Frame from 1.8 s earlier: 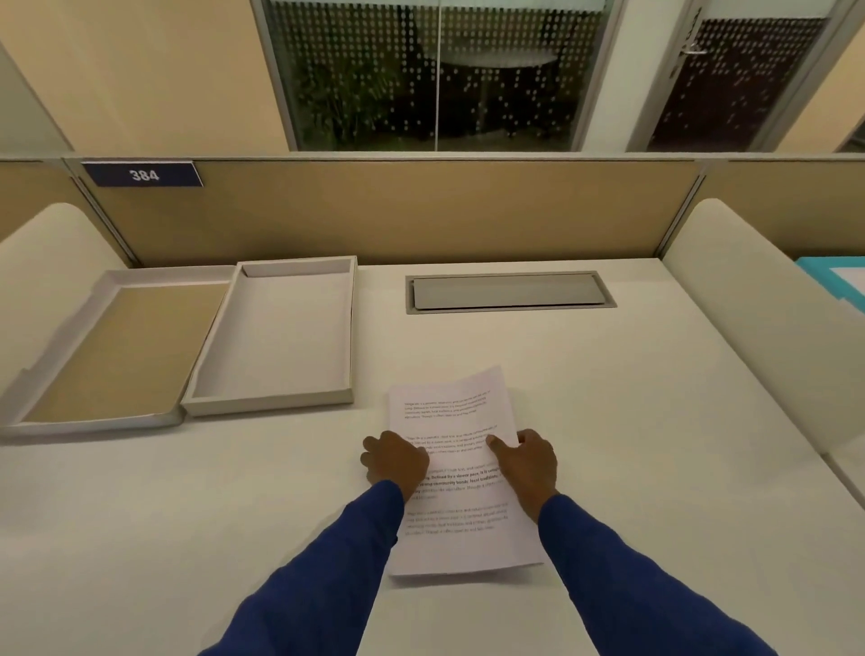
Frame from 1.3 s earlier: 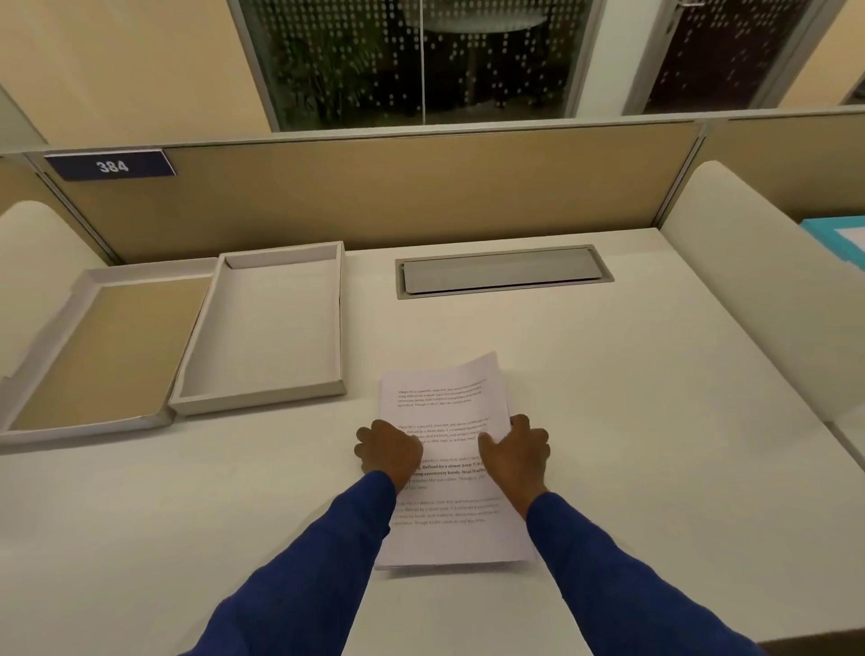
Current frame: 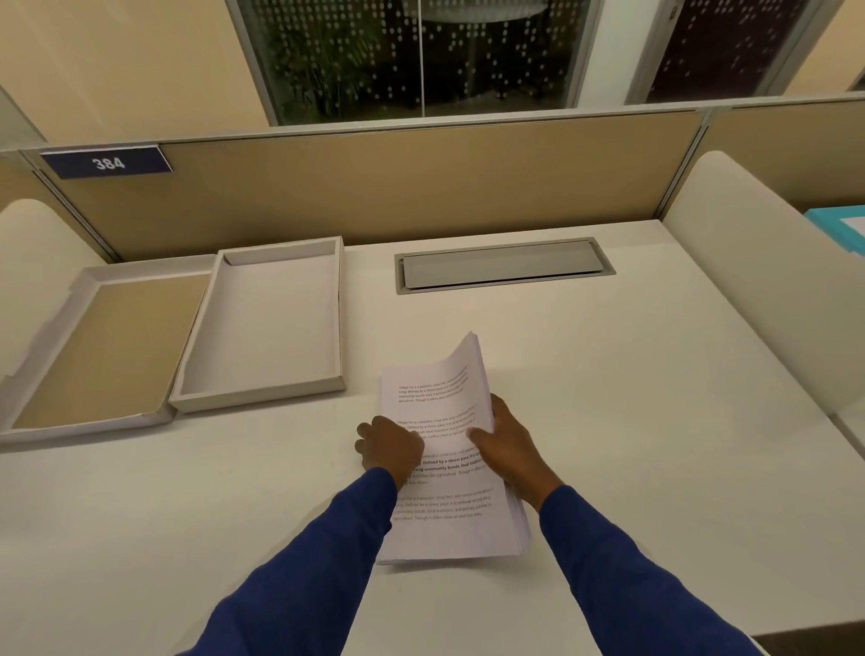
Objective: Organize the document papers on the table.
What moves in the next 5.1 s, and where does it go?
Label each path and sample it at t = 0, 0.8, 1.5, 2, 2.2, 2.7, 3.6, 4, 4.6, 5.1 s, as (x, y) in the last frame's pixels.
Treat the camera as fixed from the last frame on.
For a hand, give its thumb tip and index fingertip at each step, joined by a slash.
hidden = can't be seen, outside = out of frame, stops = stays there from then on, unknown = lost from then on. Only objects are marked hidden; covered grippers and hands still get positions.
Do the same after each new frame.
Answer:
stack of printed papers: (445, 456) (473, 386) (487, 395) (488, 385) (492, 387) (491, 391) (492, 399) (491, 390) (491, 389) (471, 385)
left hand: (408, 433)/(387, 433) (431, 373)/(432, 362) (392, 311)/(435, 315) (389, 300)/(444, 304) (402, 305)/(448, 319) (393, 329)/(441, 326) (435, 392)/(423, 363) (437, 395)/(427, 368) (437, 398)/(427, 372) (424, 393)/(414, 377)
right hand: (466, 428)/(471, 396) (517, 392)/(515, 358) (592, 299)/(562, 285) (594, 291)/(564, 275) (605, 305)/(557, 289) (621, 328)/(553, 317) (529, 405)/(559, 363) (530, 398)/(549, 372) (532, 400)/(544, 375) (516, 392)/(526, 374)

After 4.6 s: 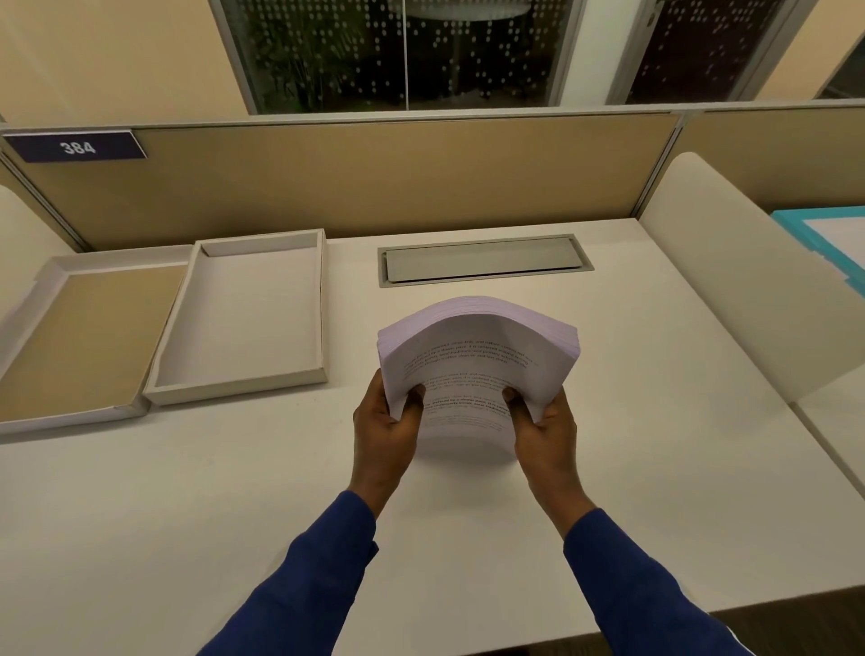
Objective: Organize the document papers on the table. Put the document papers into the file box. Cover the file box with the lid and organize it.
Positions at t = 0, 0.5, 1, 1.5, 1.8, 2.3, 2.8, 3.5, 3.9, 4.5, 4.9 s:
stack of printed papers: (472, 379) (456, 378) (371, 373) (302, 321) (283, 308) (286, 326) (284, 327) (288, 334) stops
green and white box lid with brown inside: (81, 338) (81, 338) (81, 338) (81, 338) (81, 338) (81, 338) (81, 338) (81, 338) (83, 344) (34, 333) (112, 238)
left hand: (419, 388)/(409, 362) (405, 384)/(396, 368) (308, 373)/(306, 365) (226, 354)/(223, 330) (207, 328)/(207, 308) (214, 333)/(206, 328) (228, 326)/(203, 334) (135, 336)/(93, 331) (90, 404)/(8, 427) (9, 361)/outside (100, 314)/(22, 274)
right hand: (511, 390)/(524, 366) (496, 383)/(506, 365) (391, 348)/(402, 337) (299, 291)/(314, 287) (283, 283)/(281, 278) (278, 298)/(301, 283) (271, 302)/(299, 287) (289, 303)/(321, 279) (316, 332)/(333, 318) (321, 354)/(337, 338) (325, 365)/(341, 349)

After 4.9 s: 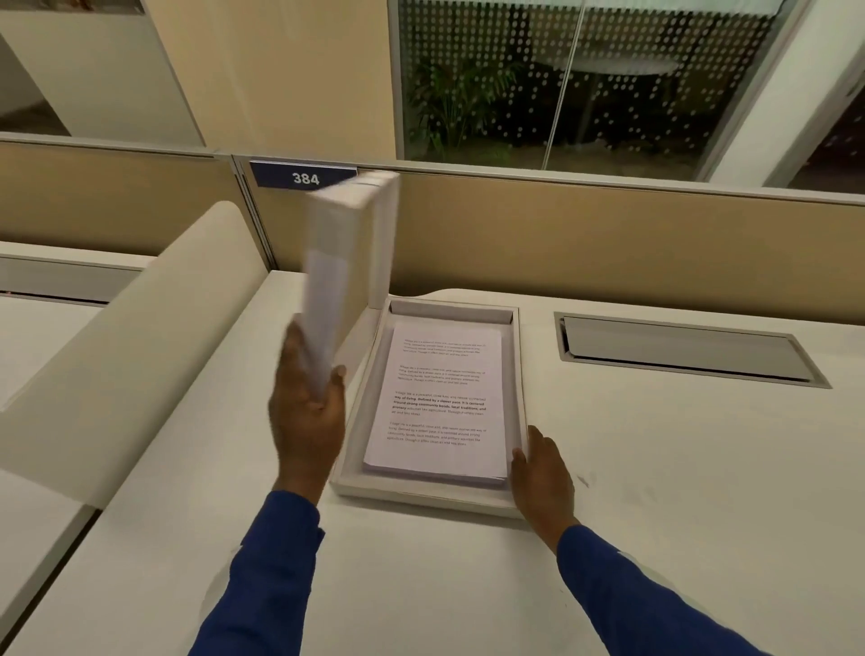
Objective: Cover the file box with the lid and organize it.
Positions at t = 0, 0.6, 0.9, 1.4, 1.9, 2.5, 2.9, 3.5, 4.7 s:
green and white box lid with brown inside: (349, 281) (450, 351) (435, 364) (441, 370) (446, 381) (440, 394) (442, 398) (442, 402) (435, 365)
left hand: (342, 367)/(294, 319) (398, 427)/(433, 397) (382, 460)/(413, 416) (385, 470)/(424, 427) (404, 452)/(378, 403) (385, 456)/(355, 408) (414, 462)/(361, 418) (418, 373)/(384, 336) (544, 432)/(506, 388)
right hand: (516, 449)/(529, 430) (519, 453)/(522, 439) (516, 448)/(522, 428) (528, 454)/(524, 436) (511, 434)/(526, 419) (502, 460)/(536, 435) (487, 461)/(529, 427) (477, 387)/(512, 356) (580, 461)/(603, 424)

